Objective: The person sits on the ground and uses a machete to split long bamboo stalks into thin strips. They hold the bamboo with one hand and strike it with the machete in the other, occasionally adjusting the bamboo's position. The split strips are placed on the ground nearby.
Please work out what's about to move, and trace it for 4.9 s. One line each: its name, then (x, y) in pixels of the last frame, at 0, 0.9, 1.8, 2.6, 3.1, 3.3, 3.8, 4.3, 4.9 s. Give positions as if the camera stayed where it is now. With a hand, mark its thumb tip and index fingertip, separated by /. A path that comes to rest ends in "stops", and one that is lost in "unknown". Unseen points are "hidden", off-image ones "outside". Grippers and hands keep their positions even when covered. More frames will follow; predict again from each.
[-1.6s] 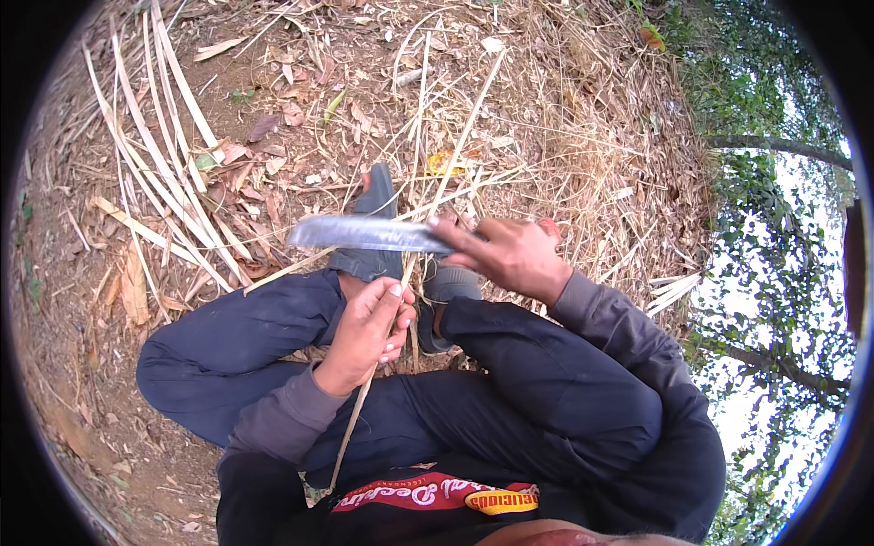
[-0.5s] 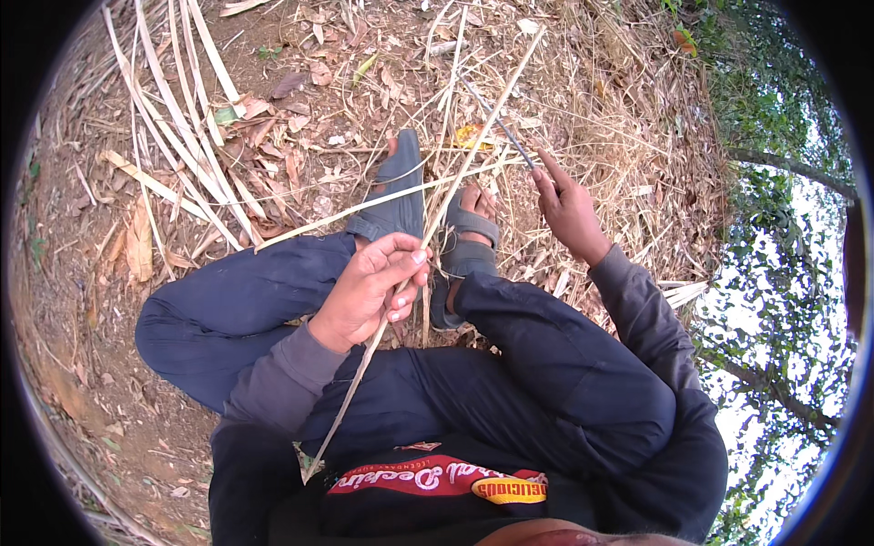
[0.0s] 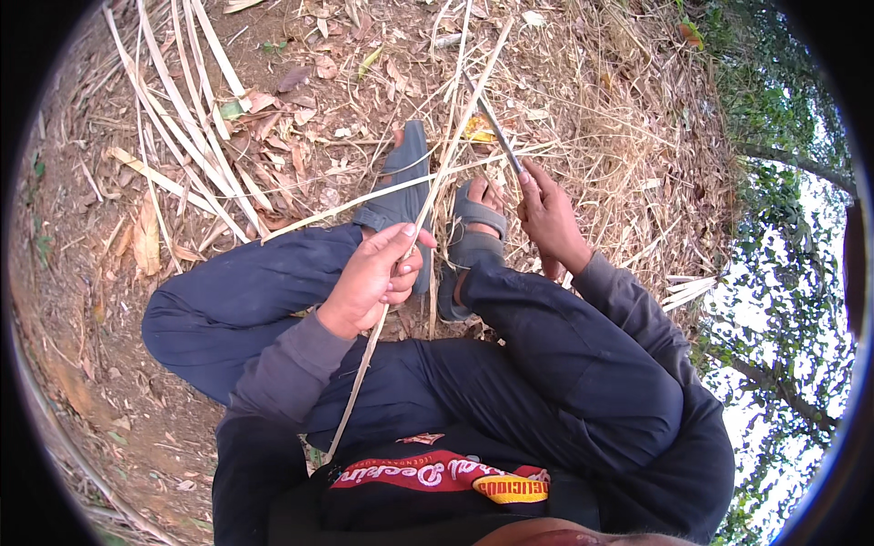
machete: (505, 146) (428, 177) (634, 74) (500, 131) (616, 116) (485, 164) (534, 137) (497, 171) (624, 120)
thin bamboo strip: (412, 240) (435, 260) (453, 278) (447, 274) (465, 271) (478, 239) (477, 277) (473, 282) (464, 274)
left hand: (412, 230)/(433, 243) (434, 254)/(440, 274) (446, 286)/(448, 301) (441, 274)/(447, 298) (461, 272)/(468, 290) (478, 243)/(479, 260) (475, 284)/(478, 300) (471, 290)/(473, 308) (458, 278)/(462, 301)
right hand: (525, 177)/(524, 163) (476, 220)/(464, 162) (632, 102)/(636, 89) (536, 179)/(532, 133) (613, 146)/(615, 126) (530, 214)/(530, 168) (556, 190)/(559, 144) (540, 212)/(537, 167) (625, 158)/(629, 135)

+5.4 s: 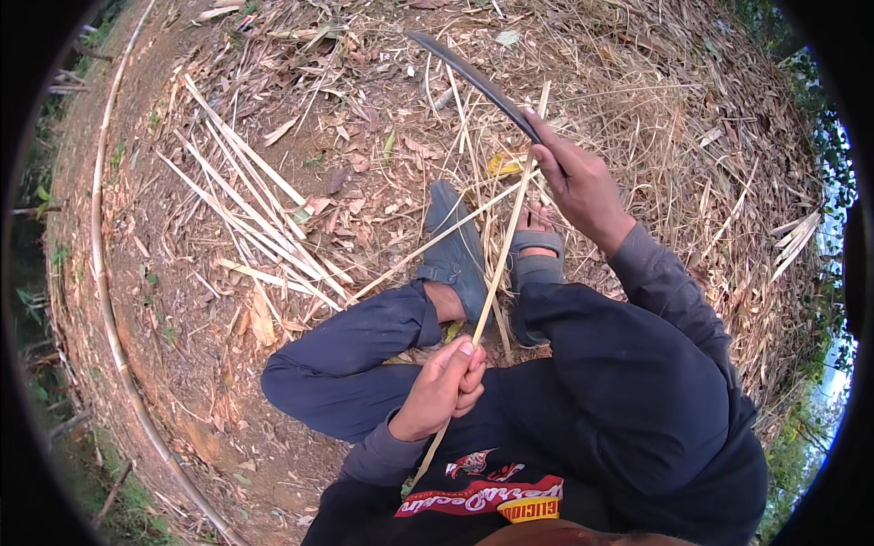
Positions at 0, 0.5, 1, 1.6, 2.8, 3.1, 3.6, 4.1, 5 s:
machete: (505, 106) (507, 75) (360, 378) (289, 471) (491, 110) (377, 193) (389, 174) (402, 136) (484, 57)
thin bamboo strip: (488, 303) (458, 302) (375, 398) (296, 413) (445, 250) (397, 268) (416, 248) (420, 227) (417, 246)
left hand: (467, 336)/(471, 362) (434, 385)/(445, 412) (378, 400)/(412, 398) (338, 464)/(371, 457) (437, 336)/(451, 338) (396, 210)/(411, 221) (409, 193)/(418, 204) (420, 222)/(425, 239) (410, 271)/(422, 288)
right hand: (522, 171)/(512, 126) (534, 148)/(535, 95) (490, 366)/(403, 360) (369, 462)/(246, 454) (513, 169)/(517, 120) (432, 230)/(412, 187) (430, 196)/(403, 159) (444, 151)/(422, 118) (489, 78)/(486, 62)

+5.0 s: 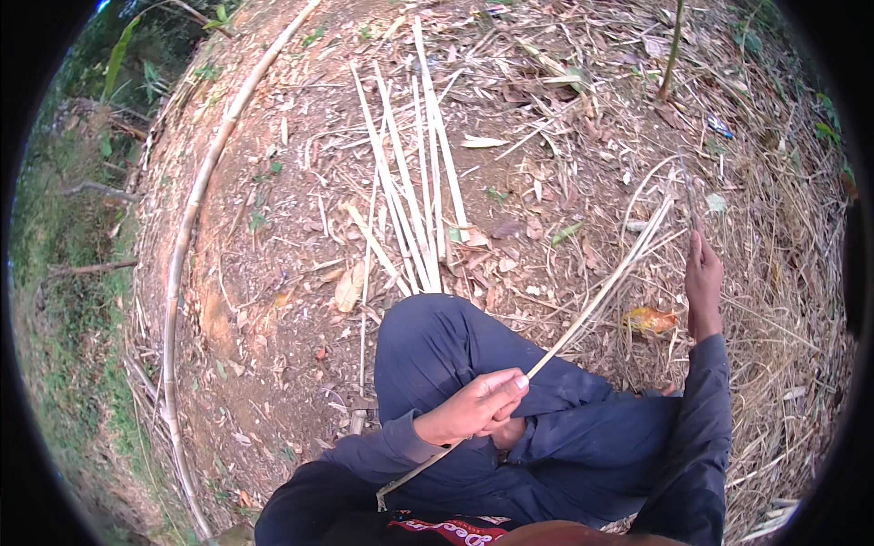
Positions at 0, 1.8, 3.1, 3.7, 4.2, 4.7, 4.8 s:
machete: (694, 218) (740, 218) (589, 264) (638, 221) (649, 217) (571, 286) (576, 274)
thin bamboo strip: (544, 362) (568, 340) (550, 337) (561, 321) (566, 300) (546, 287) (553, 285)
left hand: (523, 378)/(521, 397) (591, 314)/(589, 333) (579, 301)/(578, 320) (573, 290)/(573, 308) (562, 290)/(559, 309) (547, 283)/(541, 299) (554, 278)/(549, 293)
right hand: (686, 241)/(691, 222) (733, 231)/(740, 213) (610, 295)/(619, 249) (637, 258)/(642, 228) (642, 249)/(647, 217) (569, 312)/(574, 268) (574, 307)/(583, 261)

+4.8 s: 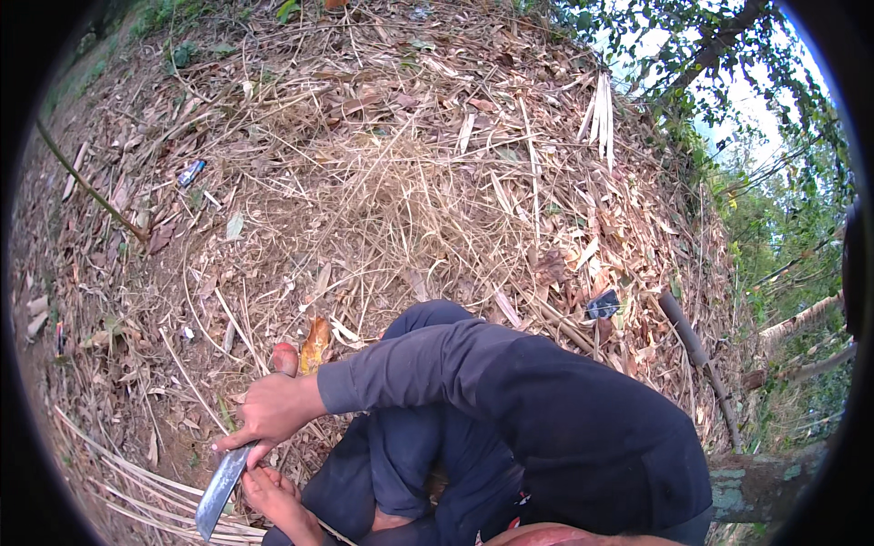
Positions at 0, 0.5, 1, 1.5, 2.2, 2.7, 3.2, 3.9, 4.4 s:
machete: (236, 459) (202, 359) (223, 433) (204, 419) (275, 463) (179, 356) (191, 392) (203, 295) (213, 417)
thin bamboo strip: (254, 464) (262, 465) (259, 467) (269, 472) (268, 488) (276, 491) (283, 490) (297, 493) (296, 498)
left hand: (247, 463)/(261, 469) (256, 467)/(274, 473) (252, 470)/(265, 471) (251, 465)/(268, 467) (244, 472)/(264, 475) (243, 466)/(257, 461) (257, 465)/(269, 453) (275, 467)/(288, 460) (265, 468)/(275, 457)
right hand: (263, 467)/(227, 445) (219, 377)/(206, 348) (233, 429)/(207, 403) (226, 428)/(204, 406) (285, 462)/(263, 451) (215, 380)/(192, 350) (231, 399)/(198, 383) (220, 311)/(212, 292) (240, 403)/(209, 389)

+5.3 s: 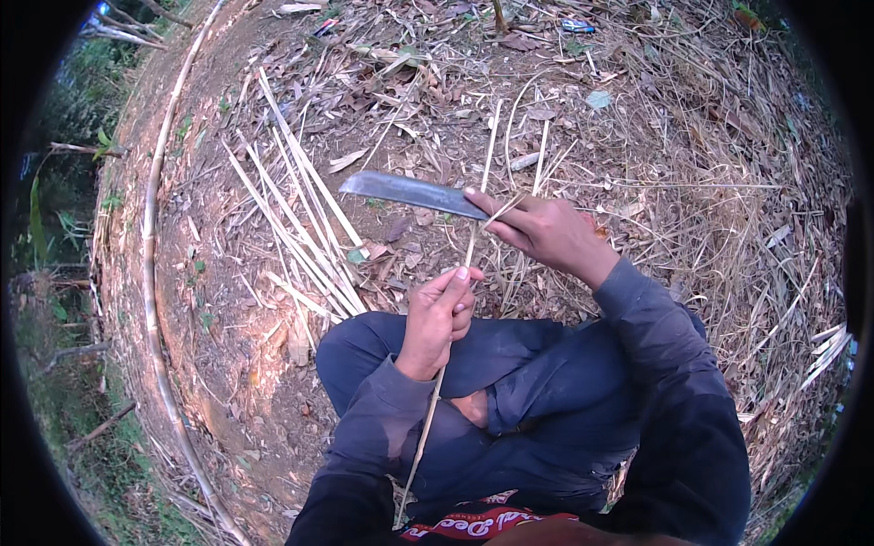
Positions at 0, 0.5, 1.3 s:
machete: (451, 201) (515, 126) (486, 198)
right hand: (498, 230)/(477, 190) (527, 172)/(517, 136) (500, 214)/(501, 180)

